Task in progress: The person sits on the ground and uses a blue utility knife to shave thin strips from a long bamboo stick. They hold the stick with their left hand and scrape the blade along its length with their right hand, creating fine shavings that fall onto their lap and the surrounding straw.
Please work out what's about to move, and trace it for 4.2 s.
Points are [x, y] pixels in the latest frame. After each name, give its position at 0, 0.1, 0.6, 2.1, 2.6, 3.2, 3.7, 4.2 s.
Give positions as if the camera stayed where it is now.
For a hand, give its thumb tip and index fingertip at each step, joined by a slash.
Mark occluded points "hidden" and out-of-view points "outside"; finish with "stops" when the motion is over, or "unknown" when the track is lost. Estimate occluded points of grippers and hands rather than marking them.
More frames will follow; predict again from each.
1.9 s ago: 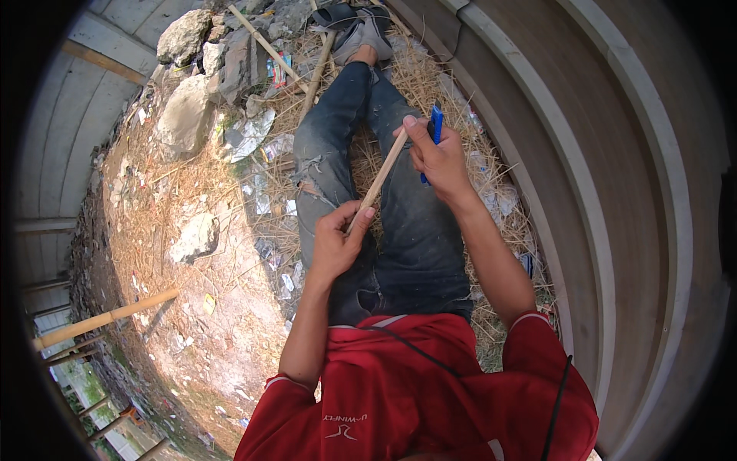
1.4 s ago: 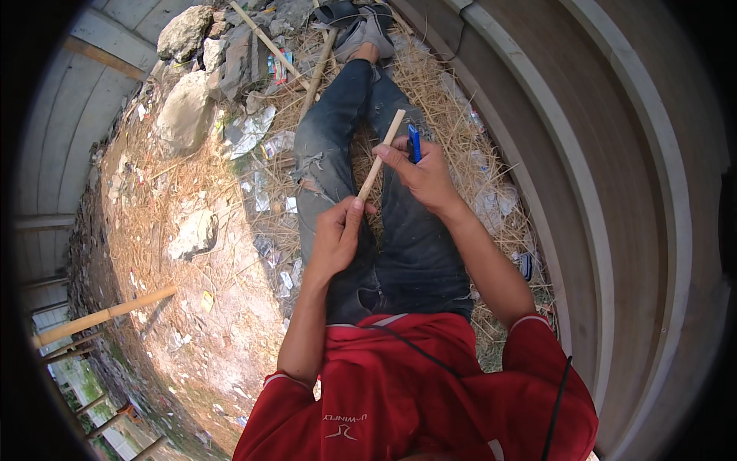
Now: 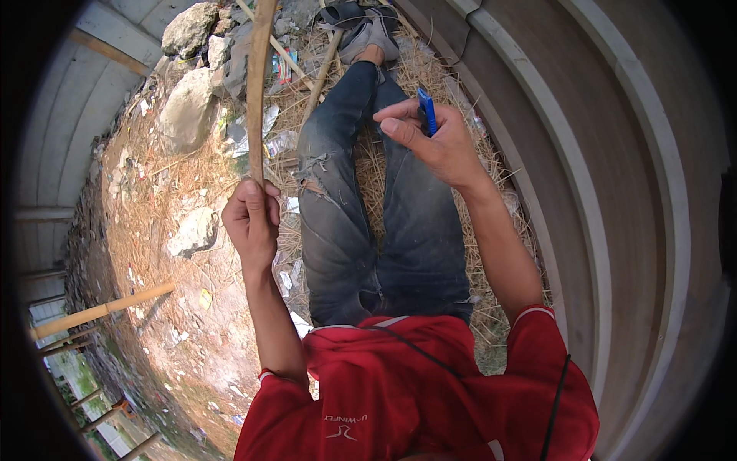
long bamboo stick: [256, 156] [106, 208] [309, 160] [342, 122] [322, 125] [325, 108] [403, 122] [349, 110]
blue utility knife: [427, 113] [397, 148] [358, 134] [409, 50] [356, 177] [345, 151] outside [376, 162]
left hand: [247, 189]/[270, 198] [107, 208]/[136, 191] [289, 199]/[289, 161] [325, 225]/[323, 206] [324, 194]/[331, 175] [332, 192]/[329, 170] [350, 283]/[361, 263] [341, 203]/[353, 183]
right hand: [387, 122]/[384, 121] [359, 169]/[360, 168] [324, 143]/[316, 146] outside [357, 184]/[367, 181] [358, 149]/[366, 144] [450, 5]/[463, 8] [385, 164]/[395, 162]

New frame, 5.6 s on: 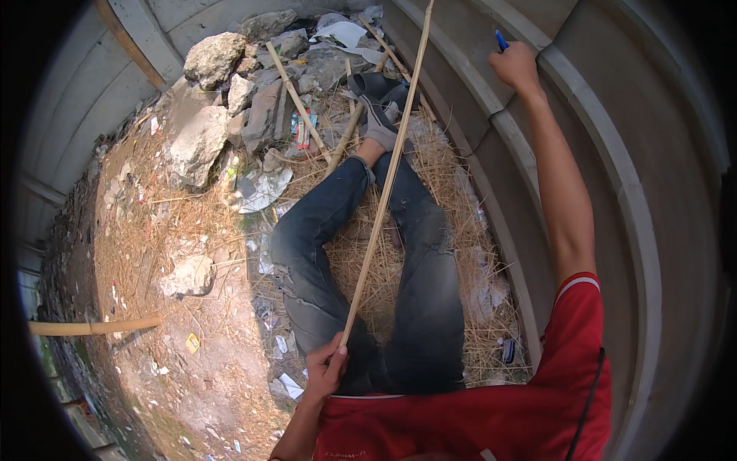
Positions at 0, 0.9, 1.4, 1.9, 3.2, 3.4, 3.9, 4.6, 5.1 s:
long bamboo stick: [393, 171] [386, 195] [429, 207] [426, 188] [372, 196] [370, 195] [369, 207] [420, 210] [430, 215]
blue utility knife: [502, 43] [402, 175] [530, 59] [511, 66] [382, 261] [382, 256] [381, 224] [469, 104] [513, 83]
left hand: [343, 348]/[346, 330] [381, 296]/[376, 275] [340, 378]/[342, 362] [338, 366]/[339, 350] [370, 280]/[376, 263] [371, 279]/[375, 262] [365, 299]/[374, 285] [355, 361]/[360, 345] [331, 377]/[337, 362]
right hand: [492, 59]/[498, 61] [408, 189]/[413, 185] [511, 64]/[520, 72] [487, 41]/[477, 51] [388, 263]/[395, 258] [391, 257]/[395, 251] [393, 231]/[398, 228] [471, 118]/[476, 115] [513, 96]/[518, 94]

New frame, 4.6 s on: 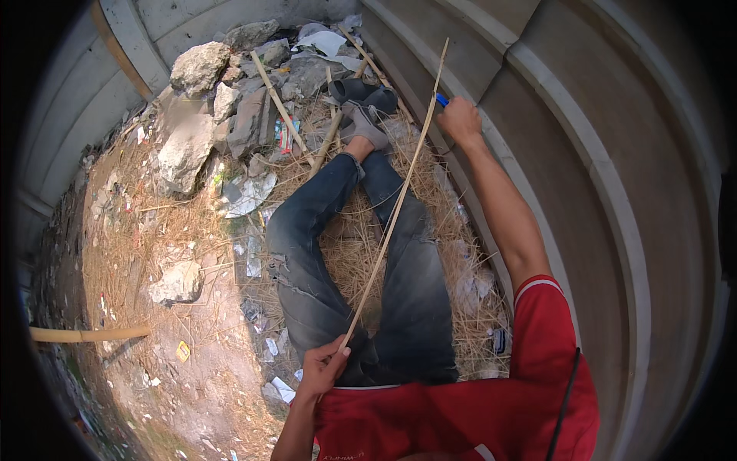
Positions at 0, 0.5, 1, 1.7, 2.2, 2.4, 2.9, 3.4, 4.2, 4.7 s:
long bamboo stick: [401, 201] [411, 205] [394, 196] [395, 200] [311, 202] [296, 201] [347, 199] [339, 194] [344, 204] [378, 213]
blue utility knife: [443, 101] [484, 80] [453, 84] [473, 52] [495, 62] [463, 114] [366, 220] [351, 264] [353, 220] [491, 75]
left hand: [346, 351]/[350, 336] [324, 370]/[329, 354] [317, 374]/[327, 362] [317, 371]/[325, 359] [305, 353]/[312, 338] [307, 327]/[309, 310] [344, 287]/[342, 267] [337, 283]/[341, 267] [339, 304]/[343, 287] [323, 378]/[326, 365]
right hand: [446, 114]/[451, 111] [485, 91]/[490, 90] [436, 76]/[438, 81] [455, 48]/[457, 43] [478, 64]/[485, 64] [458, 119]/[471, 110] [359, 224]/[378, 223] [345, 266]/[363, 255] [354, 225]/[371, 223] [480, 74]/[488, 87]

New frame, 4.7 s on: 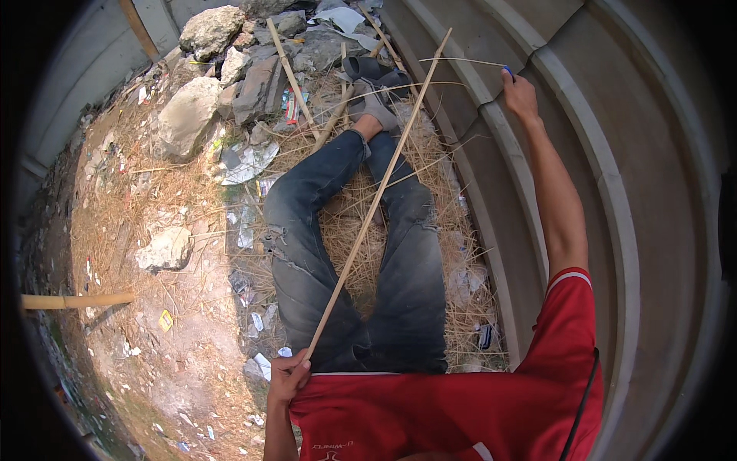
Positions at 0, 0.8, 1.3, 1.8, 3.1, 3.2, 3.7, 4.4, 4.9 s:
long bamboo stick: [380, 194] [343, 171] [354, 178] [347, 177] [355, 176] [352, 176] [356, 184] [412, 203] [374, 195]
blue utility knife: [509, 73] [371, 218] [368, 176] [361, 184] [361, 241] [358, 236] [359, 259] [480, 96] [501, 93]
left hand: [310, 360]/[313, 346] [337, 256]/[338, 235] [340, 273]/[339, 254] [336, 280]/[336, 259] [339, 266]/[354, 254] [339, 263]/[353, 252] [336, 265]/[355, 256] [319, 352]/[330, 340] [301, 358]/[313, 348]
right hand: [498, 70]/[504, 83] [362, 228]/[376, 224] [357, 184]/[377, 191] [358, 187]/[374, 186] [355, 252]/[369, 247] [354, 239]/[372, 236] [352, 268]/[364, 262] [475, 94]/[483, 107] [484, 90]/[491, 97]

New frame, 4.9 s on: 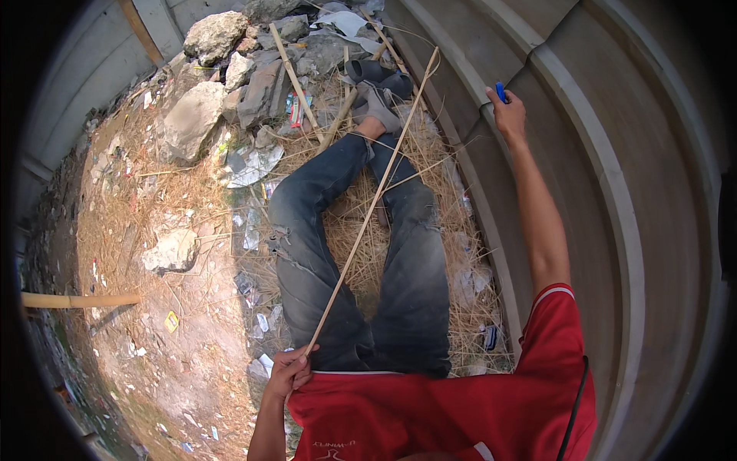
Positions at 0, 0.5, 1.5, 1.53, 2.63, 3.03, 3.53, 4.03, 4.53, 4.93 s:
long bamboo stick: [378, 196] [410, 194] [365, 182] [366, 182] [431, 192] [341, 170] [376, 187] [366, 185] [409, 197] [408, 201]
blue utility knife: [502, 92] [487, 73] [392, 212] [386, 223] [418, 133] [392, 204] [387, 172] [376, 200] [470, 91] [470, 96]
left hand: [304, 357]/[317, 348] [316, 357]/[327, 346] [345, 284]/[355, 266] [348, 280]/[358, 261] [389, 301]/[392, 278] [342, 251]/[343, 227] [363, 277]/[367, 260] [349, 283]/[354, 263] [325, 354]/[333, 338] [319, 352]/[329, 340]
right hand: [485, 90]/[492, 97] [470, 70]/[476, 75] [390, 217]/[403, 216] [385, 229]/[396, 227] [417, 150]/[422, 148] [390, 211]/[398, 210] [393, 183]/[399, 181] [386, 203]/[391, 201] [470, 103]/[476, 101] [458, 107]/[463, 109]

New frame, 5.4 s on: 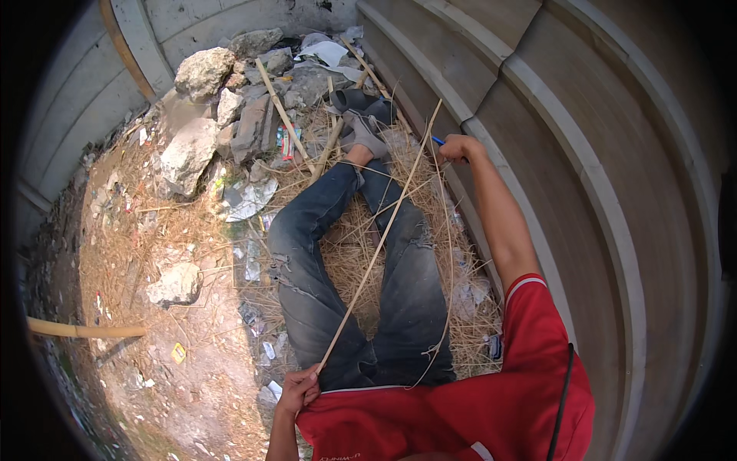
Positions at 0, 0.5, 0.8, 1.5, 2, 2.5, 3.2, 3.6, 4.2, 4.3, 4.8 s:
long bamboo stick: [387, 230] [379, 236] [384, 240] [391, 237] [374, 240] [342, 214] [349, 209] [336, 202] [367, 226] stops
blue utility knife: [439, 142] [427, 137] [438, 145] [460, 131] [474, 117] [367, 238] [358, 253] [349, 252] [404, 131] [410, 126] [419, 127]
left hand: [314, 373]/[324, 366] [309, 376]/[318, 368] [308, 378]/[318, 371] [305, 377]/[317, 371] [296, 389]/[301, 380] [342, 300]/[345, 288] [352, 285]/[356, 275] [343, 278]/[347, 268] [344, 344]/[343, 326] [344, 351]/[342, 332] [326, 364]/[323, 351]
right hand: [440, 164]/[449, 162] [425, 145]/[422, 130] [434, 148]/[430, 141] [445, 121]/[442, 122] [462, 102]/[456, 106] [363, 243]/[375, 241] [364, 256]/[370, 253] [353, 251]/[357, 246] [411, 137]/[414, 136] [416, 131]/[420, 130] [408, 130]/[414, 135]

